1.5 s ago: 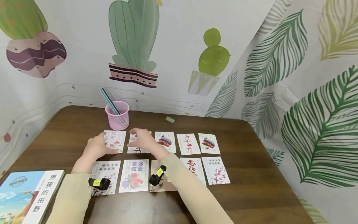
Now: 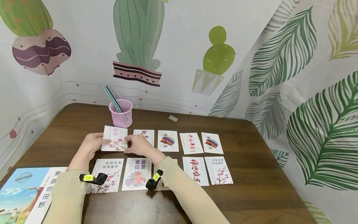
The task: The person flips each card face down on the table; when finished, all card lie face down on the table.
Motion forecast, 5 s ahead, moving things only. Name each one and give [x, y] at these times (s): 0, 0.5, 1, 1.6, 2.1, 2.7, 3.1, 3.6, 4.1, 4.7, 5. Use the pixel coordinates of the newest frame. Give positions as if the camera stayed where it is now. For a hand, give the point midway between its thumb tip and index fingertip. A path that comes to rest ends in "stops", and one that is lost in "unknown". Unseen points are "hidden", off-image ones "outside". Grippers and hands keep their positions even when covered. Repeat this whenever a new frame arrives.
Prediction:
pink blossom card with white back: [115, 139] [109, 132] [113, 129] [118, 132] [118, 138] [116, 140] [115, 141] [114, 142] [111, 140] stops
left hand: [108, 138] [104, 131] [111, 127] [117, 132] [111, 133] [108, 141] [107, 141] [106, 141] [129, 136] [135, 138] [136, 140]
right hand: [124, 144] [114, 132] [111, 126] [117, 126] [125, 134] [124, 138] [127, 139] [139, 137] [151, 138] [150, 141] [151, 141]

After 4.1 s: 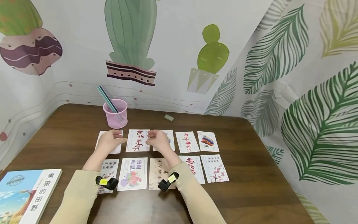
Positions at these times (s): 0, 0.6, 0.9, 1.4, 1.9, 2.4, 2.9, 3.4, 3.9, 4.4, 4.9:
white card with dark red calligraphy: [138, 141] [139, 141] [139, 141] [140, 139] [140, 137] [140, 137] [145, 127] [148, 124] [149, 125] [143, 132] [140, 138]
left hand: [124, 137] [130, 138] [131, 140] [129, 137] [131, 137] [134, 138] [138, 130] [146, 132] [150, 134] [132, 128] [131, 137]
right hand: [147, 137] [146, 141] [146, 141] [146, 141] [146, 141] [146, 140] [143, 130] [143, 127] [147, 128] [149, 133] [147, 138]

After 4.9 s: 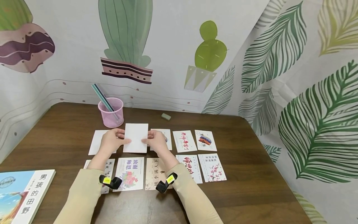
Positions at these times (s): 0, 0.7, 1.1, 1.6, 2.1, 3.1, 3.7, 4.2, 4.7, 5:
white card with rainbow brushstroke: [166, 138] [166, 138] [166, 138] [166, 138] [166, 138] [162, 140] [162, 139] [163, 138] [164, 129] [167, 127]
left hand: [127, 136] [125, 138] [124, 139] [133, 138] [148, 140] [156, 140] [152, 137] [155, 141] [156, 133] [161, 132]
right hand: [143, 138] [147, 137] [148, 137] [156, 135] [170, 138] [169, 142] [169, 142] [169, 141] [166, 134] [164, 130]

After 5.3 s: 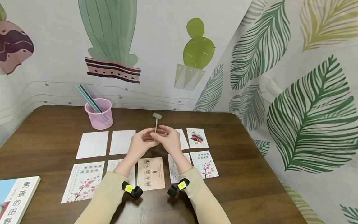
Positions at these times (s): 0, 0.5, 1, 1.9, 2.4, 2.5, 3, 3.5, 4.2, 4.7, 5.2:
white card with rainbow brushstroke: [157, 127] [160, 127] [154, 134] [151, 140] stops
left hand: [158, 135] [163, 138] [145, 134] [141, 142] [141, 143] [144, 141] [157, 140] [171, 141] [171, 141] [169, 139] [171, 141]
right hand: [155, 129] [162, 130] [160, 135] [162, 140] [161, 141] [163, 140] [177, 137] [185, 138] [184, 140] stops

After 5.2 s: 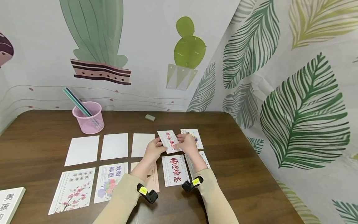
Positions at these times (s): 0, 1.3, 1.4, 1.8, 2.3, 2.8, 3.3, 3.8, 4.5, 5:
white card with bright red lettering: [169, 141] [168, 127] [168, 126] [170, 129] [170, 139] [170, 141] [170, 143] [174, 141] stops
left hand: [165, 143] [171, 135] [172, 136] [173, 138] [161, 141] [160, 144] [165, 148] [165, 148] [178, 144] [186, 139]
right hand: [176, 141] [168, 130] [169, 131] [176, 130] [177, 137] [178, 140] [177, 138] [179, 138] [200, 136] [200, 139]

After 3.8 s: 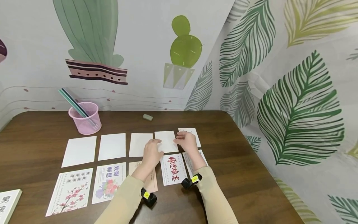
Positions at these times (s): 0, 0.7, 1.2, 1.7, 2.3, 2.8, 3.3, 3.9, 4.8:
left hand: [163, 148] [176, 143] [184, 138] [186, 139] [183, 132] [187, 134] [187, 134] [185, 128] [185, 135]
right hand: [176, 137] [198, 135] [198, 138] stops

